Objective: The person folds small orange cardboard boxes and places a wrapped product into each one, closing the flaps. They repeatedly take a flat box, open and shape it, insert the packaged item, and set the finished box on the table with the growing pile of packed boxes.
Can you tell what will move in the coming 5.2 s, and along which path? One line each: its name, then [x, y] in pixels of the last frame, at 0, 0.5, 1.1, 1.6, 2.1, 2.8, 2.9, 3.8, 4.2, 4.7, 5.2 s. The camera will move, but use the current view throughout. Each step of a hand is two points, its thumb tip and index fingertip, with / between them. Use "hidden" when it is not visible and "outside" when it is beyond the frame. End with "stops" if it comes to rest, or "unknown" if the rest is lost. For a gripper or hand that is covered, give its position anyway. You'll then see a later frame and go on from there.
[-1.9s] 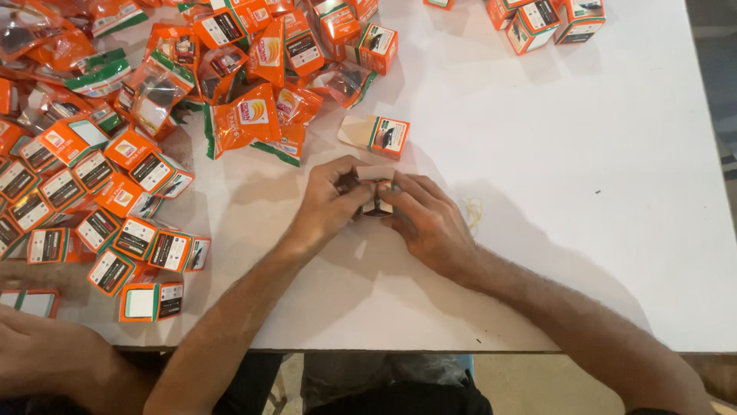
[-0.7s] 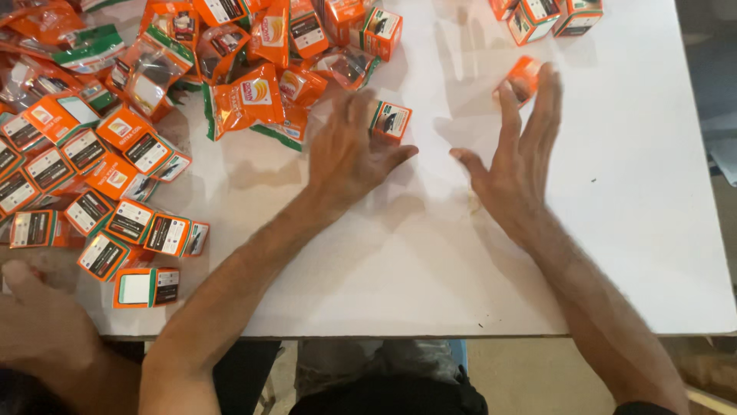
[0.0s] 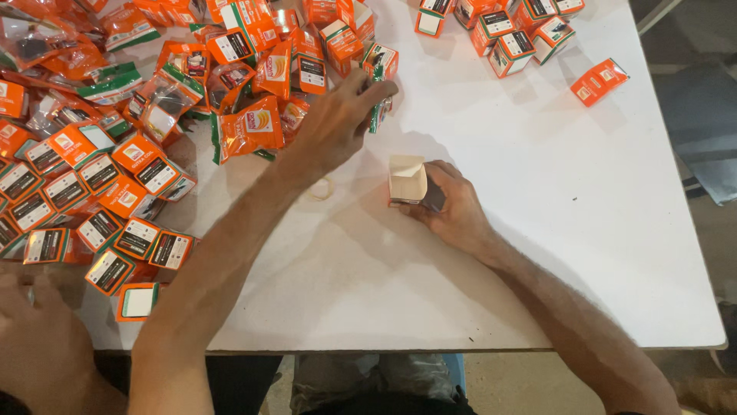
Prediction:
small orange cardboard box: [409, 184] [403, 197] [397, 173] [394, 162] [402, 147] outside stops
small orange cardboard box: [380, 61] [380, 61] [380, 61] [380, 61] [380, 61] [386, 2] [412, 70] [382, 149] [388, 134] [392, 132] [377, 130]
small orange cardboard box: [340, 44] [340, 44] [340, 44] [340, 44] [340, 44] outside [384, 20] outside stops
orange and green plastic packet: [374, 101] [392, 197] [399, 182] hidden hidden hidden hidden hidden hidden hidden hidden
orange and green plastic packet: [286, 150] [286, 150] [286, 150] [286, 150] [286, 150] [286, 150] [286, 150] [269, 86] [323, 115] [389, 129] [375, 136]
left hand: [368, 119]/[388, 95] [402, 232]/[403, 181] [403, 167]/[403, 151] [384, 162]/[393, 142] [398, 172]/[403, 154] [391, 16]/outside [411, 87]/[400, 48] [274, 130]/[272, 92] [322, 139]/[305, 126] [379, 139]/[381, 113] [372, 131]/[365, 120]
right hand: [402, 209]/[406, 172] [401, 216]/[399, 178] [398, 207]/[423, 158] [401, 199]/[402, 170] [400, 182]/[415, 142] [426, 122]/[449, 73] [444, 119]/[462, 85] [379, 184]/[391, 128] [385, 178]/[391, 132] [386, 181]/[390, 121] [395, 178]/[387, 120]

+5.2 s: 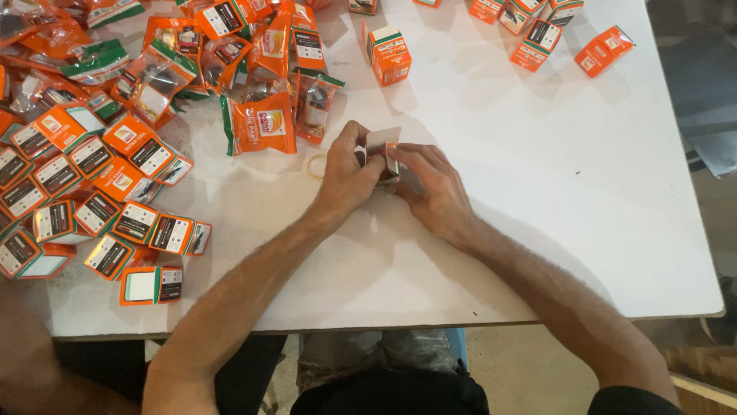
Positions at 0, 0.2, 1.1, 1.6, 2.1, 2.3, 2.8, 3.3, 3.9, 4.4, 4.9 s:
small orange cardboard box: [382, 158] [385, 162] [391, 173] [489, 64] [520, 34] stops
small orange cardboard box: [389, 55] [389, 55] [389, 55] [389, 55] [405, 144] [396, 155] [404, 160] [402, 161] [391, 162] [391, 164] [395, 170]
orange and green plastic packet: [314, 105] [314, 105] [314, 105] [314, 105] [314, 98] [314, 95] [404, 167] [402, 166] [385, 170] hidden hidden
left hand: [377, 153]/[372, 144] [362, 147]/[372, 149] [380, 192]/[387, 174] [399, 95]/[382, 46] [344, 118]/[331, 80] [331, 108]/[319, 80] [392, 176]/[398, 162] [390, 156]/[383, 134] [372, 156]/[384, 152] [385, 151]/[380, 153] [389, 182]/[396, 165]
right hand: [395, 190]/[390, 150] [395, 190]/[390, 160] [395, 189]/[396, 160] [428, 144]/[451, 94] [396, 175]/[416, 122] [387, 184]/[406, 124] [396, 181]/[401, 146] [396, 192]/[403, 145] [399, 191]/[394, 160] [397, 190]/[395, 164] [402, 186]/[421, 159]

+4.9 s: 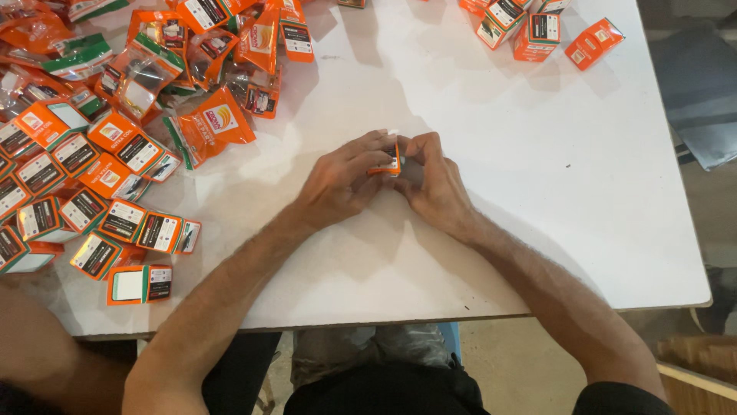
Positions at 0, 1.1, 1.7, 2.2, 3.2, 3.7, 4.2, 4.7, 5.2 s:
small orange cardboard box: [386, 161] [484, 35] stops
small orange cardboard box: [351, 3] [414, 8] [383, 143] [405, 167] [383, 157] [384, 161] [390, 163] [396, 137] [477, 60]
orange and green plastic packet: [211, 127] [211, 127] [215, 114] [387, 170] [378, 165] hidden hidden hidden hidden
left hand: [380, 174]/[386, 157] [414, 25]/outside [240, 145]/[228, 106] [375, 173]/[374, 161] [375, 148]/[383, 146] [376, 164]/[381, 142] [381, 178]/[385, 164] [375, 176]/[385, 145] [386, 112]/[392, 101]
right hand: [393, 179]/[412, 151] [425, 126]/[473, 74] [389, 168]/[399, 115] [391, 192]/[393, 158] [390, 184]/[390, 148] [391, 186]/[394, 152] [390, 184]/[396, 144] [408, 152]/[410, 122] [394, 166]/[419, 102]

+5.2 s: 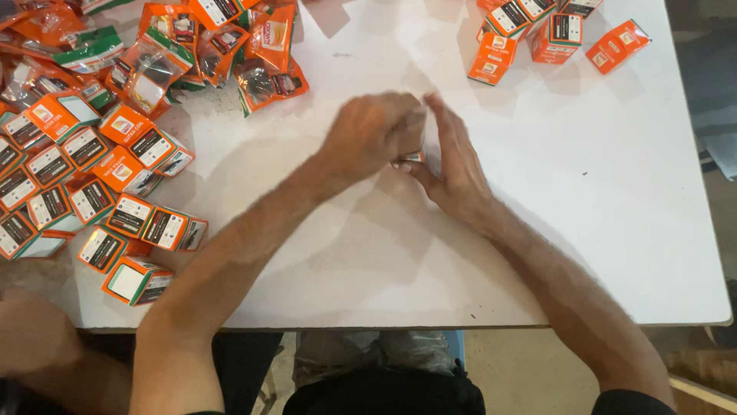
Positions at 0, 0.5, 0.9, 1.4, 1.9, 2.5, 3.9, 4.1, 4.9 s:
small orange cardboard box: [411, 141] [407, 149] [416, 159] [400, 157] [391, 155] [395, 164] hidden hidden hidden
small orange cardboard box: hidden hidden hidden hidden hidden hidden hidden [410, 131] [387, 165]
small orange cardboard box: hidden hidden hidden hidden hidden hidden [363, 20] [425, 53] [425, 53]
orange and green plastic packet: [272, 84] [301, 92] [393, 155] [406, 161] [387, 160] hidden hidden hidden hidden
orange and green plastic packet: [271, 35] [271, 35] [271, 35] [271, 35] [271, 35] [271, 35] [271, 35] [271, 35] [341, 137]
left hand: [396, 113]/[402, 101] [310, 121]/[309, 68] [382, 163]/[379, 138] [400, 159]/[393, 137] [377, 152]/[391, 145] [390, 181]/[396, 159] [371, 1]/outside [408, 130]/[403, 96] [353, 148]/[329, 127]
right hand: [403, 168]/[430, 103] [397, 176]/[414, 118] [402, 187]/[408, 144] [399, 187]/[404, 144] [397, 186]/[400, 156] [400, 181]/[421, 150] [427, 137]/[425, 111] [437, 120]/[416, 116] [388, 195]/[392, 147]

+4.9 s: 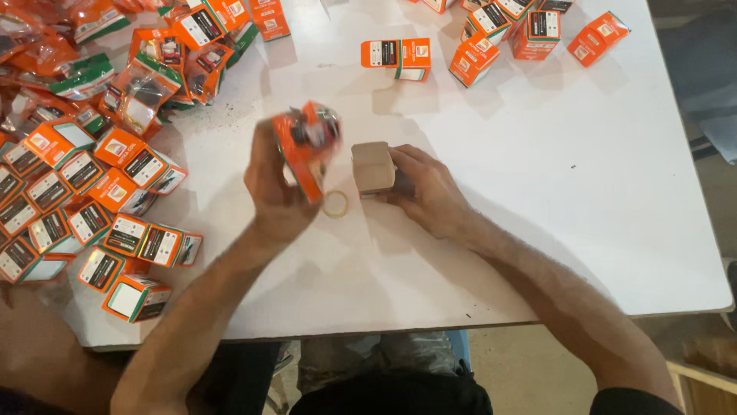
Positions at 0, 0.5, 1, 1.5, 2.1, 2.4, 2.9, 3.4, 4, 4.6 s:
small orange cardboard box: [374, 169] [376, 165] [368, 158] [369, 166] [375, 174] [374, 174] [454, 70] [459, 76] stops
small orange cardboard box: [405, 58] [405, 58] [405, 58] [405, 58] [405, 58] [405, 58] [405, 58] [405, 135] [385, 151] [386, 151]
orange and green plastic packet: [306, 144] [368, 171] [368, 164] [366, 172] hidden hidden hidden hidden hidden hidden
orange and green plastic packet: hidden hidden hidden hidden hidden hidden hidden hidden [287, 110] [380, 155]
left hand: [338, 154]/[312, 136] [376, 189]/[371, 166] [372, 155]/[374, 142] [359, 156]/[362, 161] [371, 189]/[374, 170] [368, 198]/[374, 181] [372, 104]/[378, 59] [340, 108]/[324, 78] [277, 125]/[281, 102] [383, 172]/[383, 150]
right hand: [377, 199]/[378, 151] [378, 196]/[376, 153] [375, 194]/[389, 144] [377, 197]/[377, 169] [381, 191]/[403, 165] [380, 193]/[390, 163] [427, 139]/[437, 96] [402, 160]/[413, 112] [385, 179]/[395, 128] [384, 185]/[388, 137]

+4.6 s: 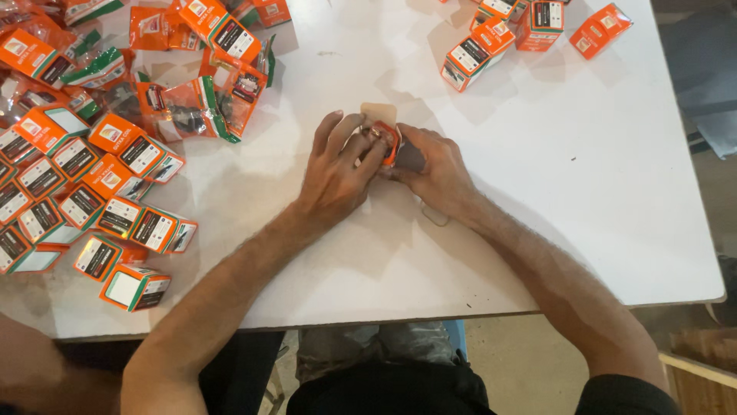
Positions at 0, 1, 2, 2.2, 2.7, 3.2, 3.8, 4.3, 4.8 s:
small orange cardboard box: [389, 141] [377, 146] [385, 150] [382, 150] [391, 164] [469, 64] stops
orange and green plastic packet: [191, 111] [191, 111] [191, 111] [191, 111] [191, 111] [191, 111] [162, 105] [331, 145] [384, 157]
left hand: [386, 162]/[388, 139] [374, 138]/[379, 132] [378, 165]/[380, 155] [377, 171]/[377, 157] [370, 187]/[377, 182] [252, 15]/[233, 5] [196, 125]/[191, 82] [332, 157]/[323, 138] [384, 164]/[383, 146]
right hand: [386, 175]/[391, 126] [386, 177]/[385, 146] [389, 173]/[405, 142] [389, 173]/[404, 142] [389, 180]/[383, 140] [401, 143]/[419, 84] [376, 176]/[386, 116] [381, 177]/[384, 141] [380, 184]/[382, 141]

